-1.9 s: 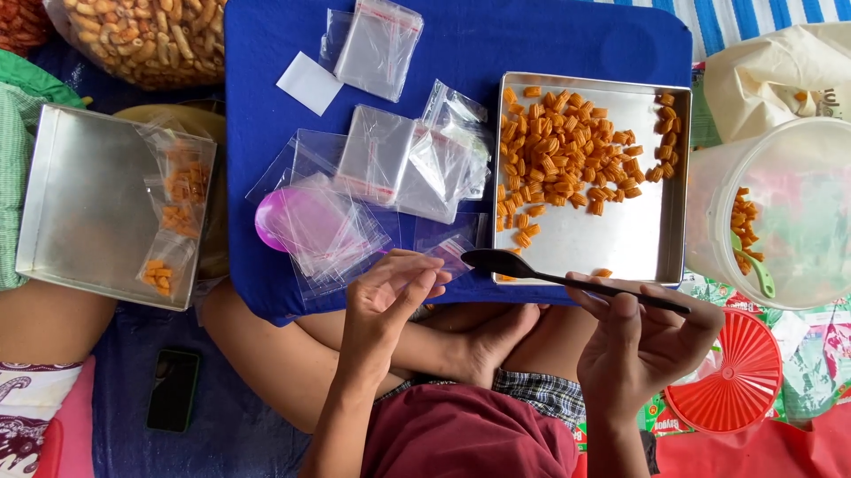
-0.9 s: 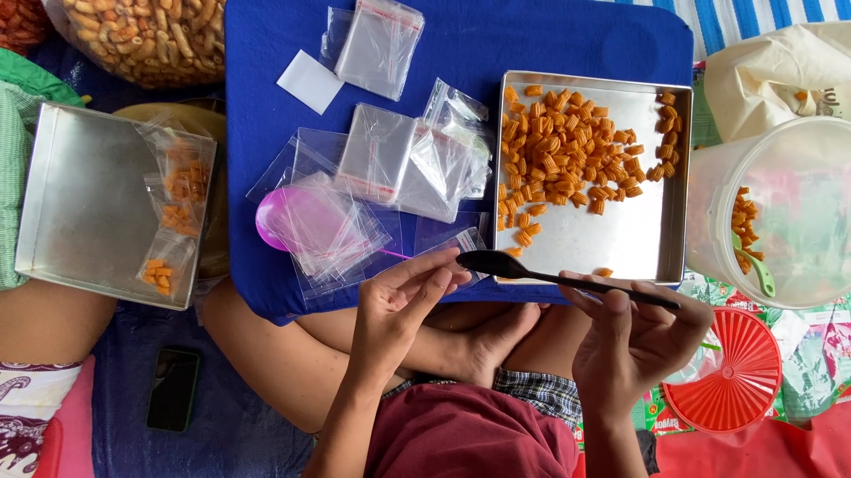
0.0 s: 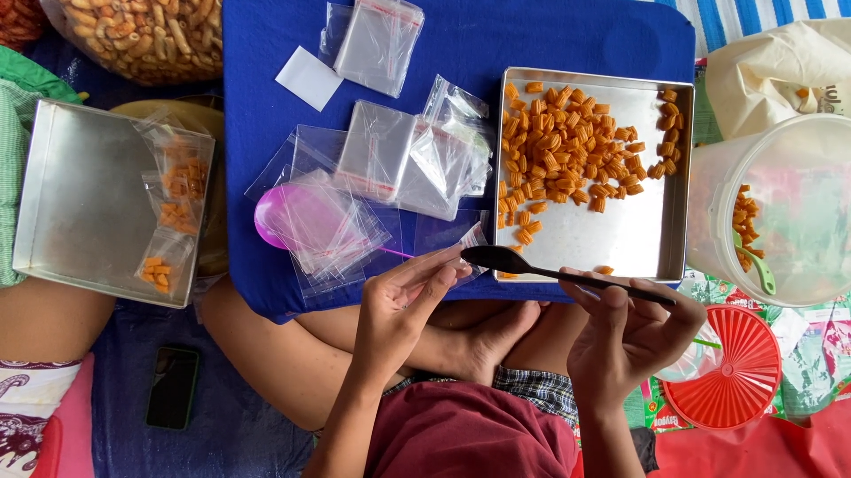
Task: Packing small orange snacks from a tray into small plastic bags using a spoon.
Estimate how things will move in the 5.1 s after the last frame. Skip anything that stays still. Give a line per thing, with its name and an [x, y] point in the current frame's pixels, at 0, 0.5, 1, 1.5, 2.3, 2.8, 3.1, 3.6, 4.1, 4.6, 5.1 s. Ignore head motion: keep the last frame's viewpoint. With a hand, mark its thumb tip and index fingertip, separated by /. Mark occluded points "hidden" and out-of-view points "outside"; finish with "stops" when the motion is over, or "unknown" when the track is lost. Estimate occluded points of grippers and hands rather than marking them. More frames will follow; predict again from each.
black plastic spoon: [561, 276] [548, 276] [566, 282] [566, 281] [571, 281] [580, 291] [564, 280] [525, 285] [592, 284] [696, 222] [634, 183]
small clear plastic bag: [445, 258] [449, 261] [451, 263] [451, 262] [453, 259] [453, 263] [453, 265] [466, 279] [455, 267] [449, 249] [466, 239]
left hand: [454, 279]/[457, 249] [459, 282]/[461, 252] [454, 274]/[463, 251] [454, 276]/[465, 252] [455, 270]/[466, 255] [456, 273]/[468, 254] [462, 278]/[471, 255] [472, 279]/[491, 263] [433, 255]/[461, 245] [424, 239]/[451, 231] [451, 224]/[475, 220]
right hand: [616, 291]/[649, 286] [604, 286]/[633, 278] [622, 299]/[655, 293] [620, 298]/[653, 294] [628, 296]/[663, 290] [638, 309]/[671, 307] [619, 287]/[647, 281] [566, 289]/[588, 274] [663, 303]/[700, 300] [728, 230]/[744, 247] [665, 190]/[674, 201]

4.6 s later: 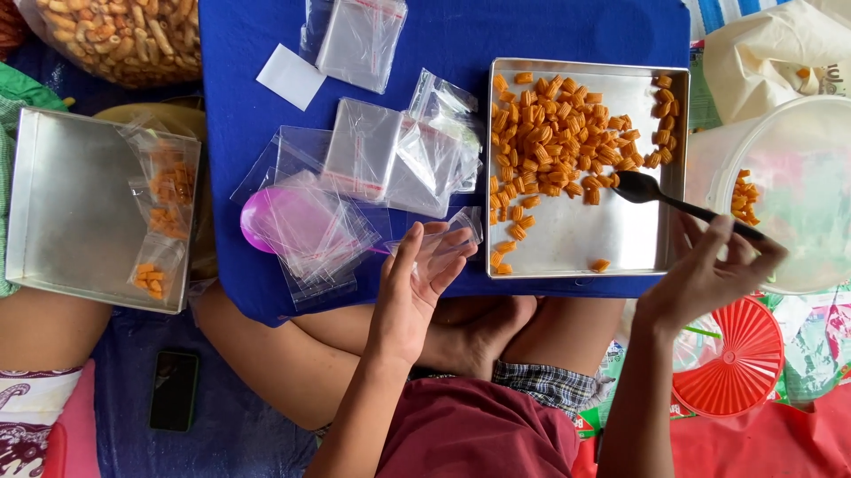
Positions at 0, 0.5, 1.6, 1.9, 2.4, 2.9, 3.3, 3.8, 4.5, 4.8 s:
black plastic spoon: [691, 210] [628, 171] [646, 200] [632, 201] [635, 197] [639, 199] [713, 195] [630, 197] [679, 196] [676, 200]
small clear plastic bag: [441, 244] [460, 233] [516, 213] [527, 211] [541, 215] [541, 200] [543, 186] [523, 182] [530, 188] [525, 198]
left hand: [415, 235]/[443, 226] [443, 219]/[467, 214] [515, 189]/[530, 191] [523, 186]/[542, 189] [527, 197]/[555, 198] [520, 190]/[539, 170] [526, 205]/[527, 190] [511, 208]/[509, 180] [523, 217]/[517, 191] [529, 233]/[507, 191]
right hand: [724, 217]/[740, 233] [659, 178]/[669, 189] [704, 203]/[725, 213] [675, 203]/[696, 197] [680, 198]/[701, 189] [700, 209]/[720, 205] [777, 205]/[797, 204] [671, 199]/[682, 202] [743, 204]/[750, 208] [749, 209]/[758, 213]

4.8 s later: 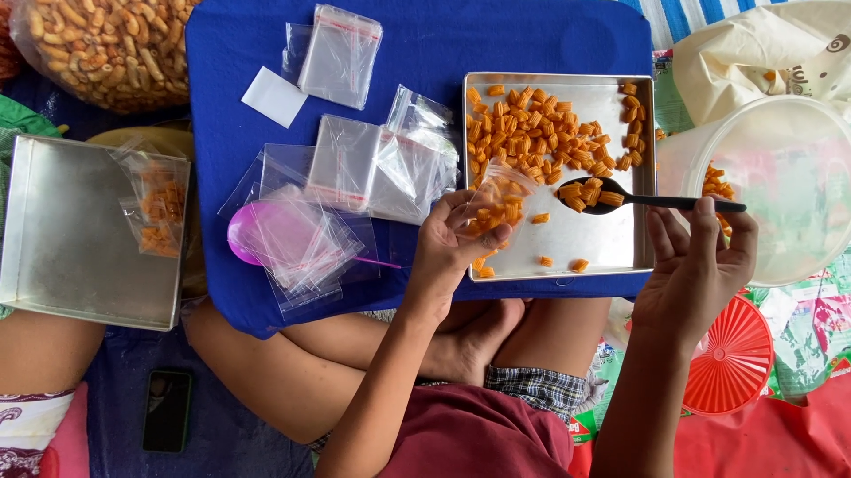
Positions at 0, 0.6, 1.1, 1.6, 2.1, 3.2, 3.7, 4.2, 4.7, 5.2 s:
black plastic spoon: [645, 200] [633, 205] [632, 203] [635, 208] [628, 207] [625, 210] [627, 208] [627, 213] [613, 210] [616, 212]
small clear plastic bag: [496, 203] [339, 230] [119, 264] [154, 248] stops
small clear plastic bag: hidden hidden hidden hidden hidden [212, 191] [362, 226] [442, 221] [449, 225] [452, 224]
left hand: [505, 238]/[484, 199] [345, 251]/[326, 241] [131, 268]/[119, 257] [161, 241]/[103, 227] [258, 229]/[224, 208] [221, 234]/[185, 229] [387, 251]/[372, 246] [455, 238]/[457, 218] [465, 241]/[460, 225] [470, 244]/[461, 218]
right hand: [712, 205]/[722, 209] [689, 208]/[693, 206] [686, 204]/[693, 208] [686, 211]/[694, 211] [680, 209]/[687, 208] [678, 212]/[682, 212] [687, 209]/[691, 205] [686, 213]/[691, 211] [664, 214]/[675, 213] [649, 219]/[668, 221]

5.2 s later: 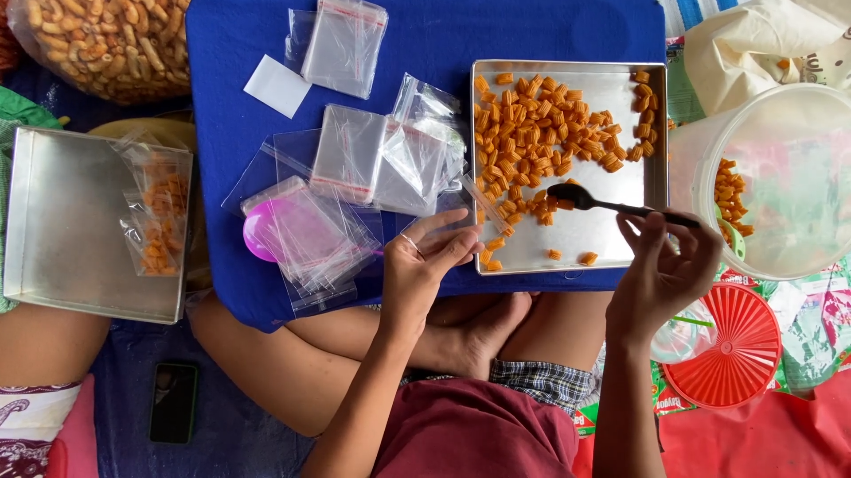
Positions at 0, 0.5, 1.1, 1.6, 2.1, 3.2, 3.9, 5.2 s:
black plastic spoon: [621, 208] [599, 242] [590, 233] [576, 234] [550, 266] [553, 201] [638, 206] [677, 206]
small clear plastic bag: [455, 222] [463, 226] [459, 222] [474, 230] [467, 244] [463, 232] [487, 229] [496, 221]
left hand: [473, 242]/[464, 215] [485, 248]/[479, 226] [492, 252]/[486, 225] [498, 258]/[495, 227] [470, 219]/[490, 225] [448, 208]/[478, 212] [482, 209]/[511, 210] [463, 206]/[511, 206]
right hand: [655, 216]/[675, 218] [658, 254]/[686, 254] [648, 238]/[665, 233] [633, 235]/[647, 226] [593, 268]/[601, 271] [592, 193]/[599, 199] [707, 202]/[722, 213] [718, 204]/[739, 206]

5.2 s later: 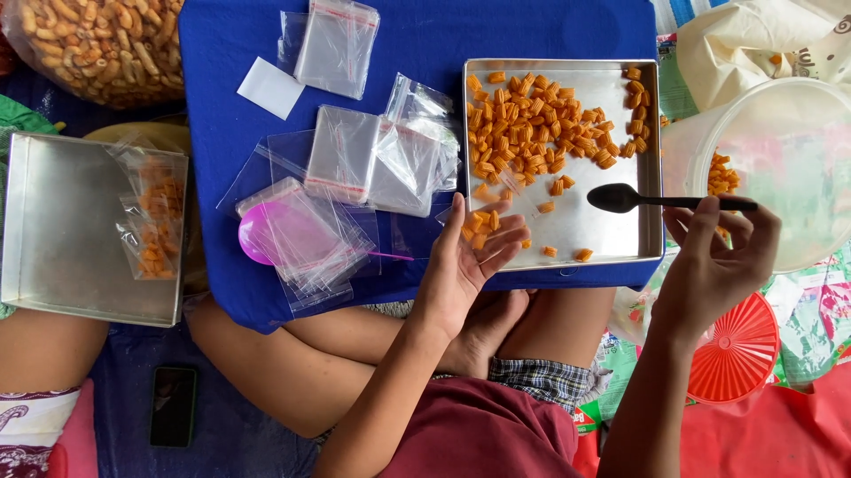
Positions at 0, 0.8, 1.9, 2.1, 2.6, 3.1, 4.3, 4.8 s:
black plastic spoon: [669, 202] [552, 212] [624, 204] [599, 208] [602, 223] [614, 236] [627, 244] [708, 239]
small clear plastic bag: [489, 219] [445, 209] [490, 231] [491, 232] [502, 232] [513, 235] [509, 237] [351, 261]
left hand: [456, 204]/[504, 203] [409, 193]/[458, 193] [475, 218]/[497, 210] [478, 218]/[507, 218] [485, 227]/[517, 210] [506, 252]/[508, 218] [513, 260]/[506, 232] [368, 286]/[356, 248]
right hand: [710, 199]/[730, 200] [585, 197]/[592, 191] [689, 195]/[694, 197] [650, 202]/[664, 201] [660, 235]/[681, 232] [672, 258]/[693, 255] [703, 259]/[728, 260] [797, 264]/[812, 258]

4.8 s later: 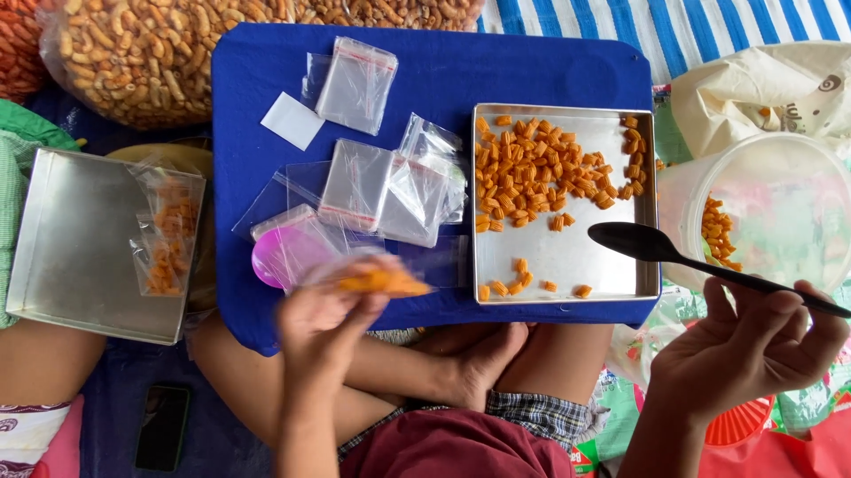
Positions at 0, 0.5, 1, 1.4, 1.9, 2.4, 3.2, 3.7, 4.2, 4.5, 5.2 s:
black plastic spoon: [711, 270] [704, 257] [697, 250] [676, 245] [664, 247] [671, 247] [588, 289] [579, 283] [574, 284] [582, 287] [575, 285]
small clear plastic bag: [376, 279] [137, 288] [153, 287] [167, 293] stops
small clear plastic bag: hidden hidden hidden hidden [295, 254] [223, 233] [423, 276] [434, 279] [438, 285] stops
left hand: [385, 303]/[375, 266] [140, 310]/[116, 293] [151, 307]/[135, 285] [129, 286]/[110, 268] [299, 250]/[271, 225] [233, 253]/[193, 242] [411, 291]/[402, 285] [423, 281]/[452, 262] [435, 282]/[462, 266] stops
right hand: [797, 298]/[811, 292] [780, 278]/[796, 276] [766, 264]/[782, 265] [740, 253]/[751, 252] [723, 256]/[736, 252] [732, 256]/[743, 255] [656, 294]/[669, 289] [637, 290]/[654, 283] [634, 286]/[651, 282] [642, 292]/[659, 289] [634, 292]/[652, 288]

